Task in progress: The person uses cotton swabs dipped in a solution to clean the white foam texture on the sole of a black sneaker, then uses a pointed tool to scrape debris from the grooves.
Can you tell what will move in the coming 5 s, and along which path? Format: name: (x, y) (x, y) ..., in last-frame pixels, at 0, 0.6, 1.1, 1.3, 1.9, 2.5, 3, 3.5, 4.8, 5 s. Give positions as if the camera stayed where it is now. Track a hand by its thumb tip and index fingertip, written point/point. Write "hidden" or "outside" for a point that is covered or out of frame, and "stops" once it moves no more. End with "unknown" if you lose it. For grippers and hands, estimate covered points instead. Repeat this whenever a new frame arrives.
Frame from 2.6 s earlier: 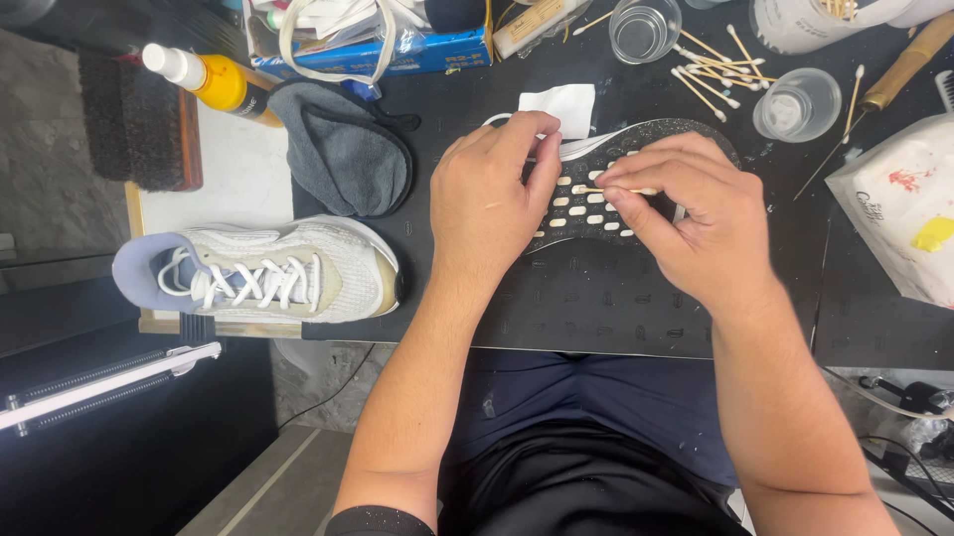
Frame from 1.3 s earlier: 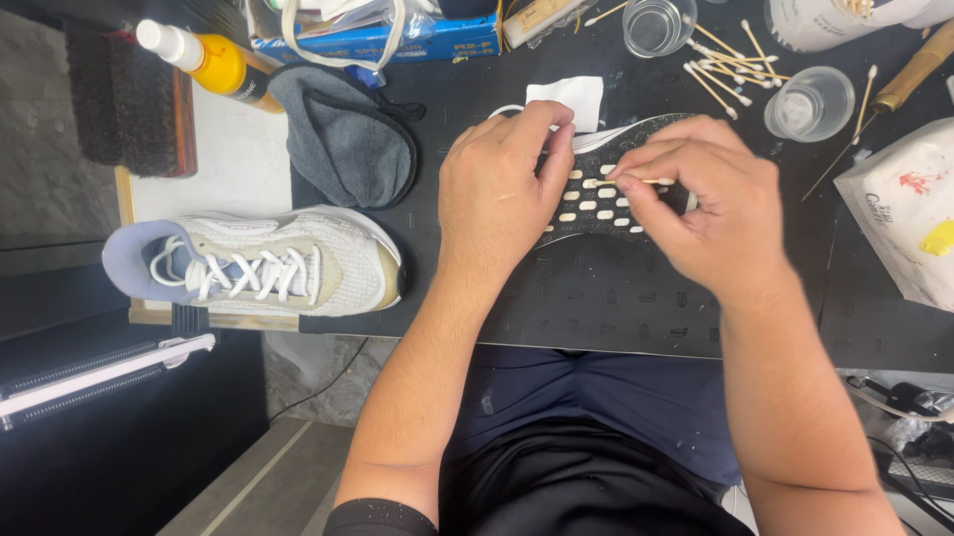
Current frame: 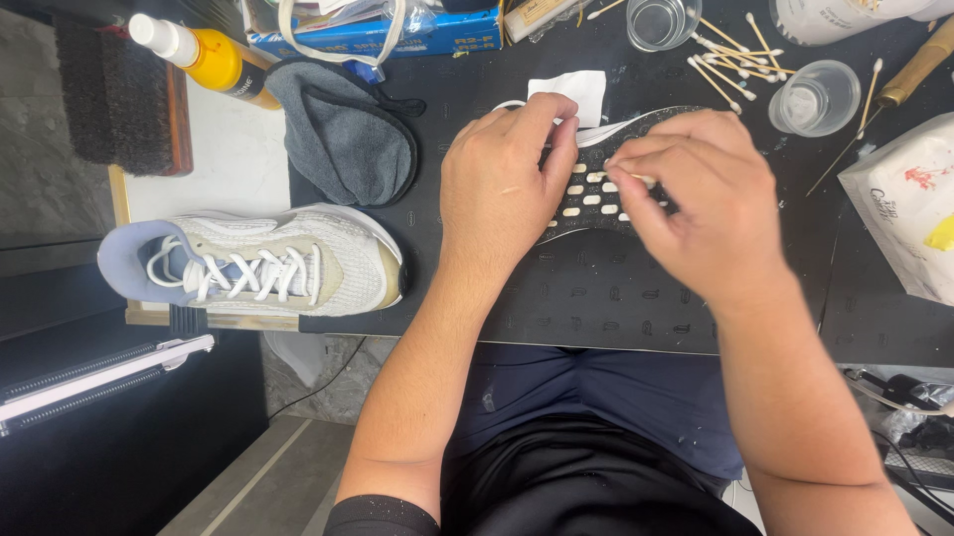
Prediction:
wooden cotton swab: (629, 174) (641, 179) (620, 178) (631, 172) (633, 176) (631, 171) (629, 179) (622, 180) (609, 181) (603, 178)
right hand: (617, 170)/(628, 170) (615, 171)/(641, 183) (603, 173)/(625, 180) (611, 170)/(633, 173) (611, 168)/(633, 175) (610, 167)/(634, 176) (631, 188)/(637, 178) (620, 184)/(622, 175) stops

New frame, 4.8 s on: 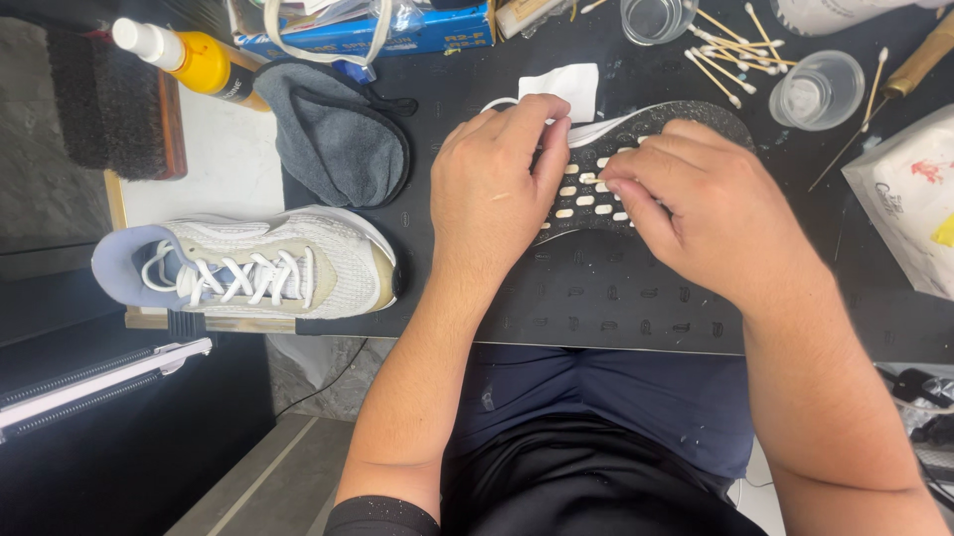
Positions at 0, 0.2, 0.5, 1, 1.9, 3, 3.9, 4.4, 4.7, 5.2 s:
black-soled sneaker: (592, 177) (590, 178) (593, 177) (591, 180) (590, 176) (596, 179) (613, 181) (615, 189) (607, 185) (616, 192)
wooden cotton swab: (602, 182) (596, 178) (598, 178) (606, 182) (616, 179) (656, 166) (696, 144) (767, 135) (759, 135) (748, 141)
left hand: (561, 125)/(555, 117) (563, 124)/(557, 116) (564, 123)/(558, 116) (562, 127)/(556, 118) (562, 126)/(556, 118) (566, 140)/(568, 123) (593, 192)/(582, 177) (607, 166)/(574, 134) (598, 180)/(578, 150) (542, 140)/(536, 169)
right hand: (613, 185)/(614, 174) (608, 181)/(606, 169) (610, 185)/(608, 173) (616, 187)/(615, 175) (612, 184)/(613, 175) (642, 160)/(647, 156) (689, 140)/(684, 138) (781, 138)/(771, 134) (775, 139)/(762, 130) (761, 146)/(754, 140)

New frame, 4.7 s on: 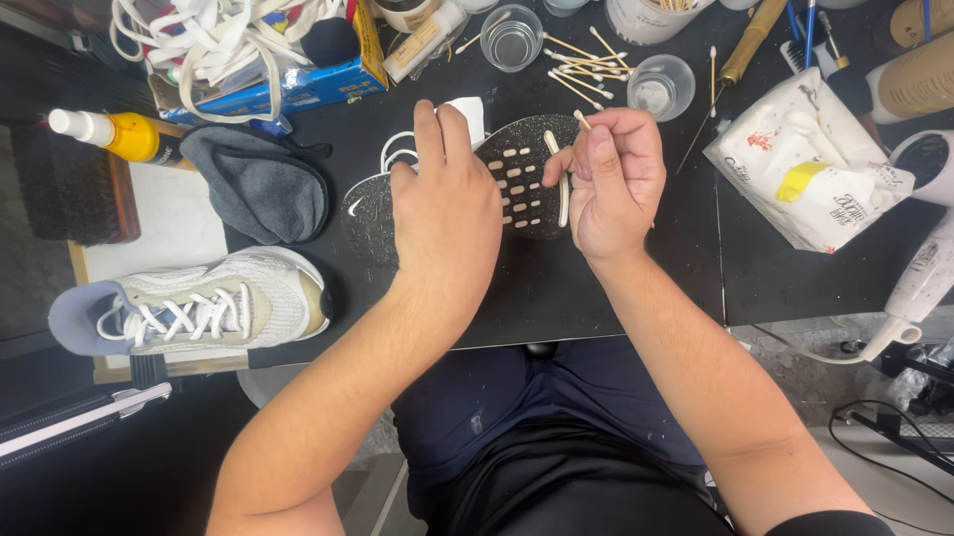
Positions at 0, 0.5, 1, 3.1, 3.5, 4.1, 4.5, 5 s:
black-soled sneaker: (480, 194) (472, 197) (466, 178) (472, 177) stops
wooden cotton swab: (590, 131) (583, 138) (595, 39) hidden hidden hidden hidden hidden
wooden cotton swab: (635, 194) (635, 194) (635, 194) (635, 194) (635, 194) (635, 194) (635, 194) (621, 176)
left hand: (475, 191)/(454, 168) (384, 163)/(391, 187) (432, 165)/(437, 151) (440, 163)/(441, 145) stops
right hand: (603, 133)/(593, 127) (593, 140)/(589, 136) (601, 46)/(597, 48) unknown

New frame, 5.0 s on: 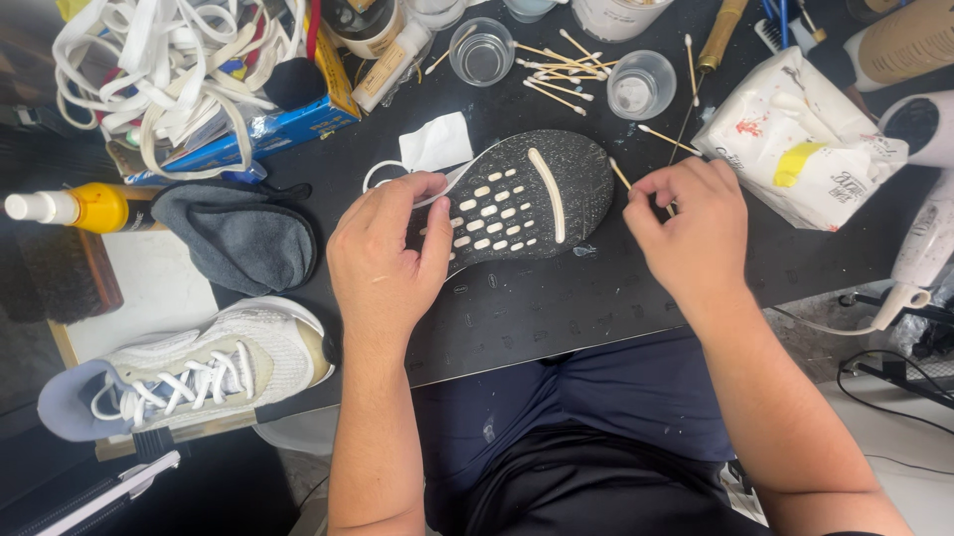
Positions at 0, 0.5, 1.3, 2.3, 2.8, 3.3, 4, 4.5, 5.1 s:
black-soled sneaker: (479, 211) (479, 215) (478, 212) (471, 210) (469, 213) (456, 223) stops
wooden cotton swab: (656, 228) (656, 228) (688, 240) (649, 78) (657, 115) (458, 215) (446, 211) (440, 225) (446, 213)
left hand: (442, 200)/(437, 182) (440, 198)/(436, 183) (441, 199)/(436, 183) (423, 194)/(435, 184) (426, 198)/(438, 185) stops
right hand: (639, 197)/(648, 198) (661, 110)/(666, 90) (673, 215)/(682, 208) (667, 91)/(663, 84) (667, 119)/(686, 114) (489, 212)/(492, 199) (480, 208)/(481, 199) (474, 216)/(481, 212) (478, 208)/(482, 201)

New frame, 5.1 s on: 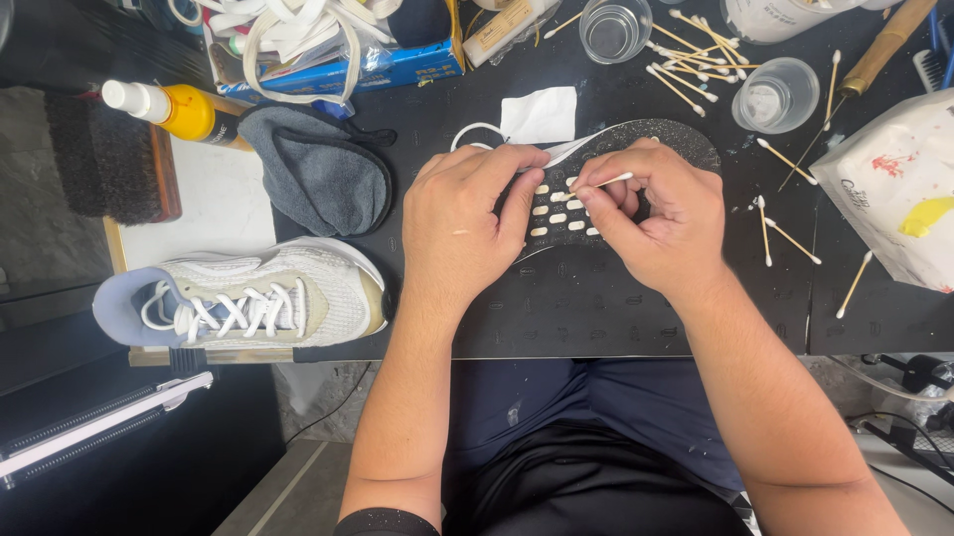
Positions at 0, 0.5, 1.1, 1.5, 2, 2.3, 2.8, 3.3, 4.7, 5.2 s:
wooden cotton swab: (599, 185) (591, 190) (599, 184) (599, 196) (604, 189) (603, 190) (625, 177) (595, 201) (599, 190) (589, 190)
left hand: (539, 171)/(541, 159) (539, 171)/(541, 160) (539, 170)/(540, 160) (540, 170)/(542, 157) (540, 169)/(542, 159) (539, 167)/(541, 158) (535, 172)/(544, 162) (528, 176)/(547, 166) (490, 146)/(487, 149) (505, 144)/(497, 148)
right hand: (584, 190)/(595, 182) (581, 192)/(590, 187) (584, 186)/(592, 181) (579, 192)/(599, 192) (588, 191)/(607, 188) (586, 194)/(603, 190) (610, 185)/(633, 174) (577, 198)/(598, 198) (584, 191)/(604, 187) (578, 193)/(593, 189)

